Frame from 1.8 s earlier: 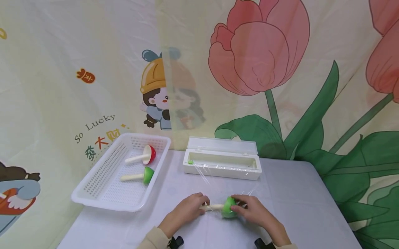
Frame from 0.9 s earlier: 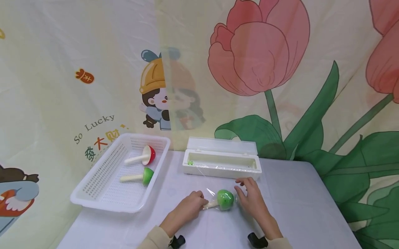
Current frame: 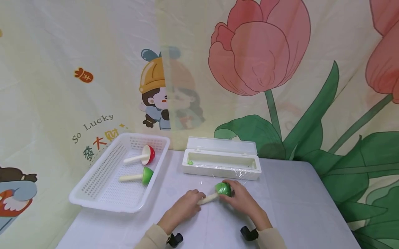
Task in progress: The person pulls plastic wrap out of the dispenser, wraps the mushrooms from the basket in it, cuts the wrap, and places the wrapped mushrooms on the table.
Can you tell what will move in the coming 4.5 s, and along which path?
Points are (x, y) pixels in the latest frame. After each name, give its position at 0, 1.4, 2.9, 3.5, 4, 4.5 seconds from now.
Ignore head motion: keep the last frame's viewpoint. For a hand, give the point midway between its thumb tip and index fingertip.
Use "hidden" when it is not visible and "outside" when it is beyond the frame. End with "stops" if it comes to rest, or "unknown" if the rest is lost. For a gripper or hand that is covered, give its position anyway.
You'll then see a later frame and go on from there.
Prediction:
green-capped toy mushroom: (218, 193) (216, 190) (213, 190) (212, 189) (211, 191) (205, 195)
sheet of clear plastic wrap: (217, 185) (211, 184) (209, 186) (209, 186) (207, 187) (202, 187)
left hand: (201, 204) (199, 199) (180, 163) (184, 163) (184, 168) (183, 171)
right hand: (220, 190) (221, 182) (218, 185) (219, 184) (219, 182) (204, 169)

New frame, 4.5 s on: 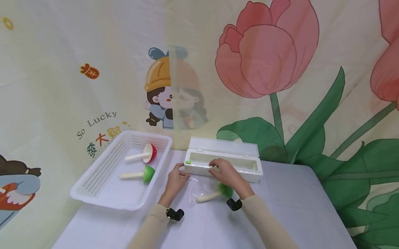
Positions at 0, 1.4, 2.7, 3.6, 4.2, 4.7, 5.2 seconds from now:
green sliding cutter: (188, 162) (188, 162) (200, 163) (221, 166) (235, 168) (243, 169) (246, 169)
left hand: (185, 170) (189, 162) stops
right hand: (207, 170) (190, 161) (199, 165) (220, 168) (235, 170) (243, 171) (247, 171)

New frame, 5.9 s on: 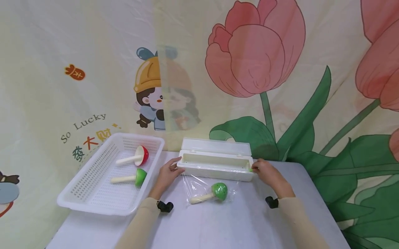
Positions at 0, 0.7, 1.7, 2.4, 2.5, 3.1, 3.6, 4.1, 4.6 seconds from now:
green-capped toy mushroom: (212, 194) (212, 194) (213, 194) (215, 197) (215, 198) (216, 207) (212, 210) (211, 206) (210, 206)
sheet of clear plastic wrap: (209, 189) (209, 189) (211, 188) (212, 189) (213, 190) (212, 196) (211, 201) stops
left hand: (181, 165) (177, 168) (198, 201) (200, 207) (200, 209) (198, 218) (195, 219) (192, 214) (190, 212)
right hand: (251, 172) (245, 173) (217, 190) (218, 195) (219, 195) (221, 203) (231, 204) (233, 201) (230, 205)

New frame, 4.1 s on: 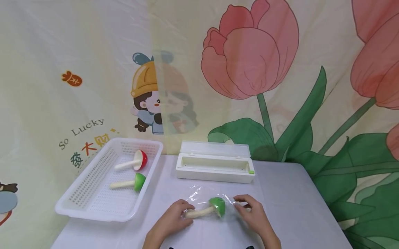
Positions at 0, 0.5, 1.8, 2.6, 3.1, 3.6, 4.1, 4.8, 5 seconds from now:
green-capped toy mushroom: (210, 210) (209, 209) (209, 203) (208, 201) (209, 204) (209, 203) (211, 203) (224, 200) (232, 200)
sheet of clear plastic wrap: (210, 204) (209, 205) (206, 201) (206, 201) (207, 203) (207, 203) (209, 202) (222, 200) (230, 200)
left hand: (191, 217) (190, 216) (188, 209) (188, 209) (191, 211) (189, 210) (191, 209) (203, 203) (210, 202)
right hand: (233, 203) (230, 208) (221, 205) (221, 200) (222, 197) (221, 200) (226, 200) (239, 197) (246, 196)

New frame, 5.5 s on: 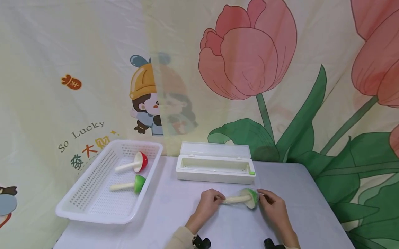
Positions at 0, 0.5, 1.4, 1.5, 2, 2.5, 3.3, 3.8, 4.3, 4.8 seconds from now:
green-capped toy mushroom: (243, 199) (250, 197) (264, 189) (264, 188) (268, 185) (273, 181) (275, 179) (272, 180) (275, 187) (275, 187)
sheet of clear plastic wrap: (241, 199) (248, 196) (262, 189) (262, 189) (267, 185) (272, 181) (274, 179) (272, 180) (276, 188) (276, 188)
left hand: (223, 201) (228, 202) (244, 200) (246, 199) (251, 195) (258, 194) (259, 197) (234, 185) (200, 163) (188, 170)
right hand: (259, 193) (265, 192) (278, 185) (279, 184) (280, 182) (285, 179) (292, 179) (282, 172) (258, 168) (244, 174)

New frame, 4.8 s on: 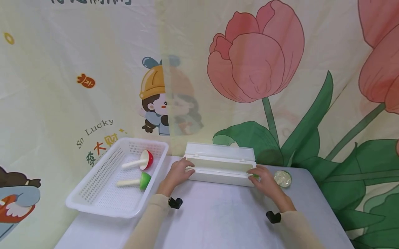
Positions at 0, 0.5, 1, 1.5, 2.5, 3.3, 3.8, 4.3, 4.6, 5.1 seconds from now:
left hand: (193, 170) (192, 168) (191, 163) (191, 163) (191, 156) (192, 164) (191, 163) (190, 161) (190, 160) (189, 157)
right hand: (248, 176) (245, 175) (243, 174) (243, 174) (245, 164) (246, 169) (248, 167) (249, 165) (249, 164) (250, 160)

